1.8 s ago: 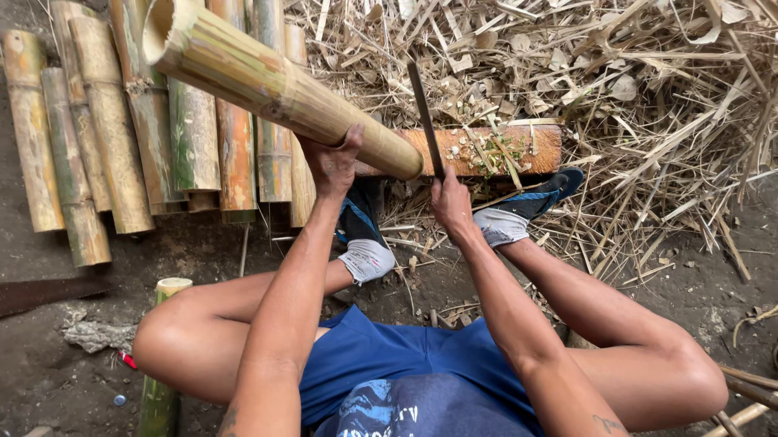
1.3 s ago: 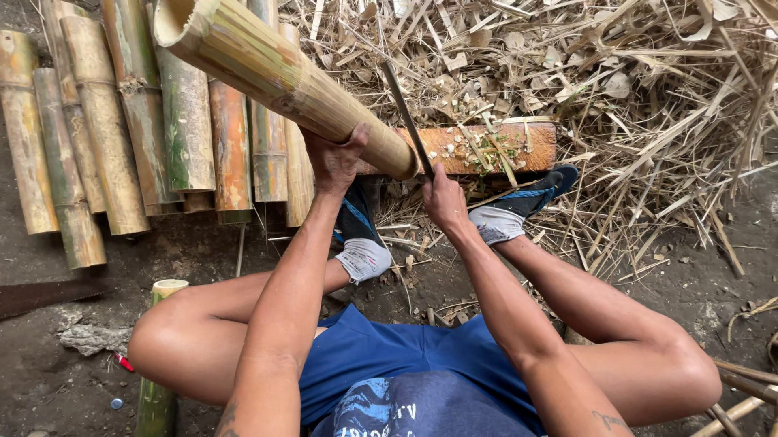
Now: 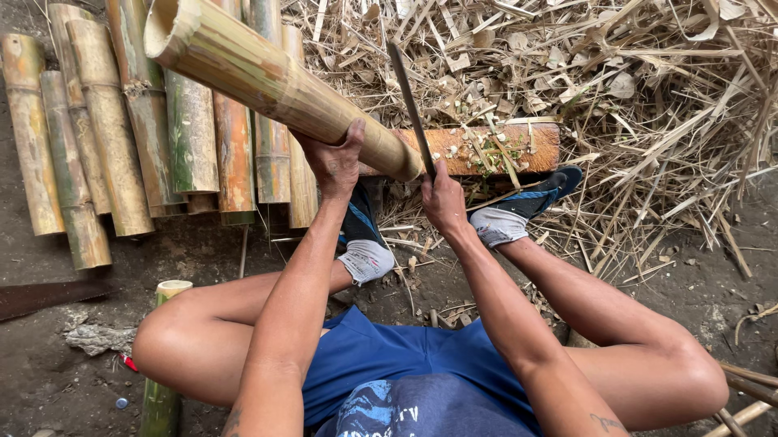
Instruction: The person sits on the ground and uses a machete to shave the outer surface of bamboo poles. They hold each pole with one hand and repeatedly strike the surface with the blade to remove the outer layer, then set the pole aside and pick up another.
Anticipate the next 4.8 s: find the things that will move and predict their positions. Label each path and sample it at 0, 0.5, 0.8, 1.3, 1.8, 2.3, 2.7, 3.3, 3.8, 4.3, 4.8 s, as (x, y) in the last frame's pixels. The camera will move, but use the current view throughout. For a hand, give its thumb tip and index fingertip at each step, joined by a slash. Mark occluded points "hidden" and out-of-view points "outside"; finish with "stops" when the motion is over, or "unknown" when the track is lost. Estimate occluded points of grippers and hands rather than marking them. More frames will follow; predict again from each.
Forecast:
machete with blue handle: (412, 112) (427, 97) (423, 133) (417, 136) (433, 90) (420, 95) (426, 92) (420, 108) (428, 132) (424, 128) (425, 118)
pale shaved bamboo pole: (292, 92) (285, 96) (289, 91) (279, 101) (277, 99) (280, 101) (278, 91) stops
right hand: (432, 174)/(432, 174) (440, 172)/(444, 173) (437, 187)/(441, 180) (430, 190)/(437, 184) (439, 168)/(444, 166) (430, 162)/(433, 166) (437, 167)/(440, 167) (432, 171)/(433, 173) (440, 193)/(444, 190) (436, 181)/(439, 180) (436, 176)/(439, 174)

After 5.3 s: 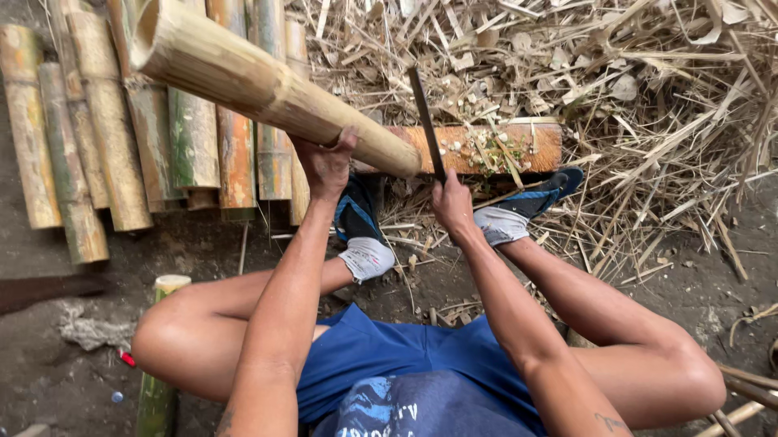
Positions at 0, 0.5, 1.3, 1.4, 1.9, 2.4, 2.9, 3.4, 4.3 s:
machete with blue handle: (427, 125) (424, 139) (413, 97) (421, 109) (435, 93) (418, 116) (428, 106) (424, 107) (346, 110)
pale shaved bamboo pole: (280, 97) (275, 95) (289, 86) (283, 91) (274, 97) (275, 99) (272, 98) (277, 97) (216, 158)
left hand: (352, 132)/(291, 107) (354, 130)/(286, 108) (364, 122)/(289, 99) (361, 122)/(287, 102) (351, 136)/(300, 111) (355, 137)/(303, 110) (351, 132)/(286, 106) (355, 138)/(302, 108) (255, 135)/(193, 90)
right hand: (437, 176)/(442, 172) (434, 193)/(442, 189) (428, 171)/(432, 171) (430, 177)/(432, 177) (437, 168)/(442, 170) (433, 182)/(436, 181) (440, 176)/(445, 176) (438, 176)/(442, 178) (394, 182)/(396, 172)

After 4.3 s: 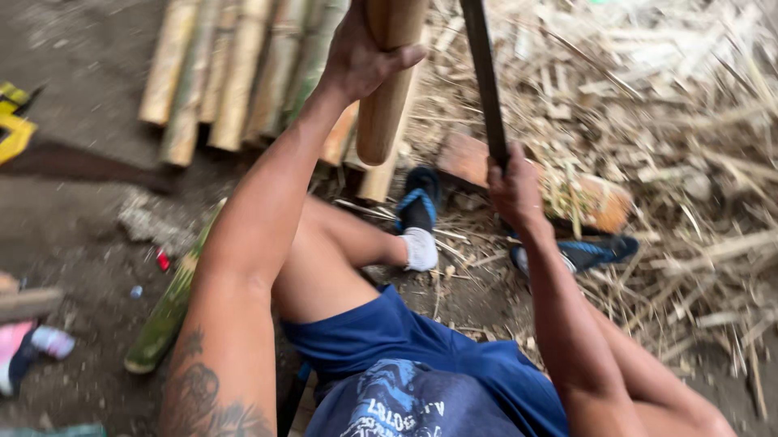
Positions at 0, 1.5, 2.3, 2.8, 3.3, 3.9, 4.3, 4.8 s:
machete with blue handle: (486, 79) (334, 91) (521, 43) (583, 125) (529, 182) (671, 74) (591, 42) (607, 42)
pale shaved bamboo pole: (391, 55) (217, 257) stops
green bamboo pole: (314, 61) outside outside (519, 58) (522, 57) (528, 87) (537, 80) (538, 81)
left hand: (419, 56)/outside (320, 117)/(309, 90) (343, 22)/outside (537, 20)/outside (581, 21)/outside (576, 89)/outside (596, 64)/outside (589, 81)/outside
right hand: (494, 163)/(500, 156) (382, 130)/(392, 127) (502, 125)/(506, 127) (542, 208)/(568, 180) (507, 223)/(518, 212) (599, 188)/(622, 173) (575, 153)/(581, 150) (580, 158)/(584, 152)

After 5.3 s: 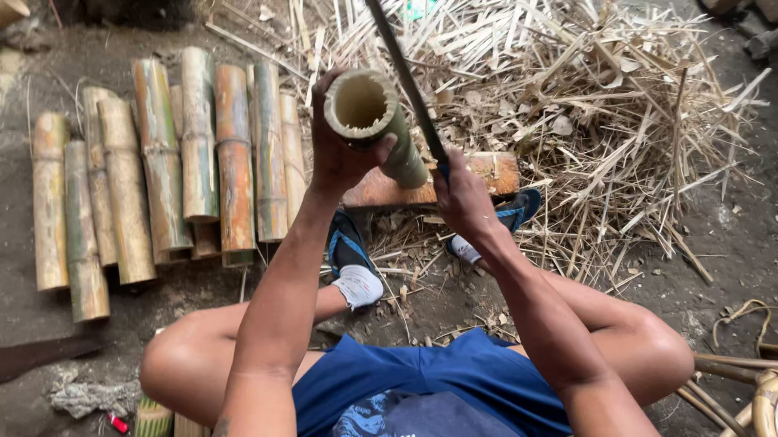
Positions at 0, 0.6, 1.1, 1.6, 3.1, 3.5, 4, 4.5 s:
machete with blue handle: (407, 80) (407, 135) (409, 126) (410, 107) (391, 93) (389, 109) (394, 99) (424, 163)
green bamboo pole: (387, 136) (382, 139) (387, 133) (392, 129) (377, 133) (372, 136) (373, 136) (371, 148)
left hand: (398, 136)/(341, 70) (394, 145)/(348, 74) (398, 134)/(349, 64) (404, 139)/(355, 67) (389, 138)/(330, 78) (386, 137)/(325, 82) (380, 143)/(319, 88) (375, 167)/(324, 102)
right hand: (442, 174)/(446, 167) (423, 193)/(432, 181) (422, 181)/(435, 161) (431, 178)/(439, 171) (419, 176)/(428, 172) (418, 180)/(424, 170) (420, 172)/(428, 163) (436, 204)/(449, 199)

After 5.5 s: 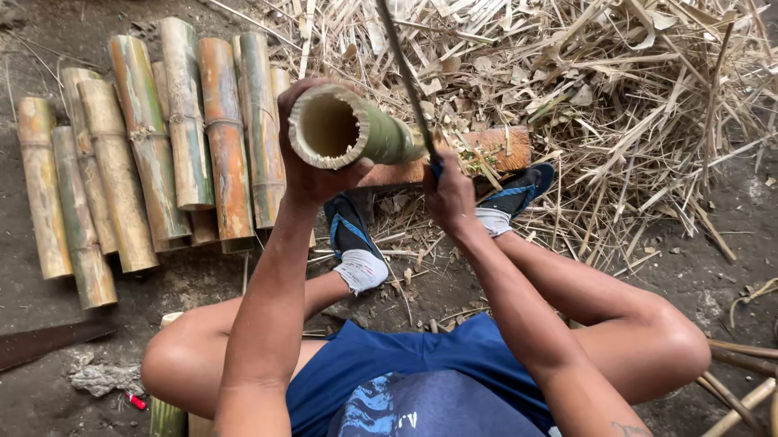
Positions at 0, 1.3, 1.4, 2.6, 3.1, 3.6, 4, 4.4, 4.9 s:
machete with blue handle: (407, 79) (341, 109) (386, 119) (357, 116) (414, 153) (394, 125) (403, 136) (401, 132) (416, 166)
green bamboo pole: (368, 134) (346, 157) (338, 159) (333, 142) (320, 155) (330, 157) (329, 169) (327, 167) (315, 154)
left hand: (371, 162)/(322, 86) (346, 167)/(263, 116) (333, 173)/(255, 116) (331, 143)/(242, 115) (300, 150)/(208, 124) (308, 168)/(213, 122) (311, 186)/(241, 132) (303, 183)/(231, 133) (281, 166)/(185, 147)
right hand: (429, 172)/(440, 165) (400, 217)/(404, 205) (407, 196)/(404, 206) (393, 190)/(394, 198) (423, 193)/(429, 204) (421, 199)/(420, 211) (412, 186)/(412, 206) (414, 185)/(415, 199) (423, 208)/(424, 212)

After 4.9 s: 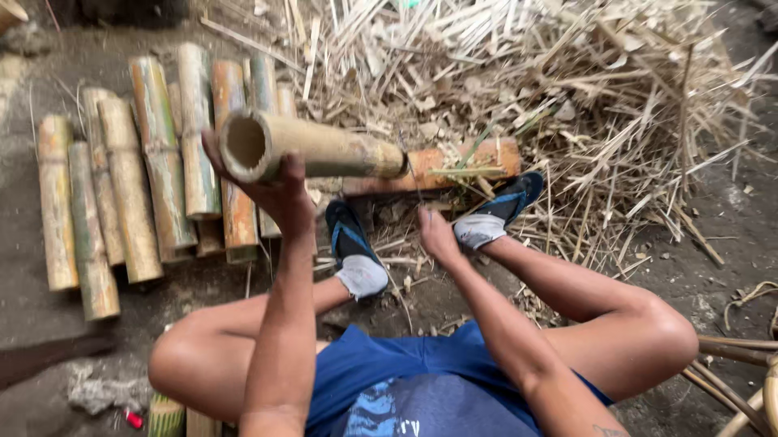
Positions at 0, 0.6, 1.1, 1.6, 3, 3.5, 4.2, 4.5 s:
machete with blue handle: (413, 176) (364, 110) (371, 132) (331, 101) (391, 132) (384, 117) (395, 137) (407, 168)
green bamboo pole: (322, 151) (344, 146) (343, 142) (337, 141) (336, 156) (330, 146) (334, 159) (323, 156)
left hand: (292, 158)/(205, 145) (333, 152)/(255, 105) (336, 145)/(264, 114) (323, 136)/(249, 120) (316, 170)/(259, 123) (313, 162)/(258, 113) (295, 186)/(264, 121) (294, 159)/(221, 136)
right hand: (420, 216)/(422, 221) (409, 205)/(405, 215) (402, 206)/(402, 218) (385, 204)/(386, 204) (408, 185)/(408, 207) (407, 186)/(409, 209) (418, 191)/(414, 207) (421, 213)/(428, 227)

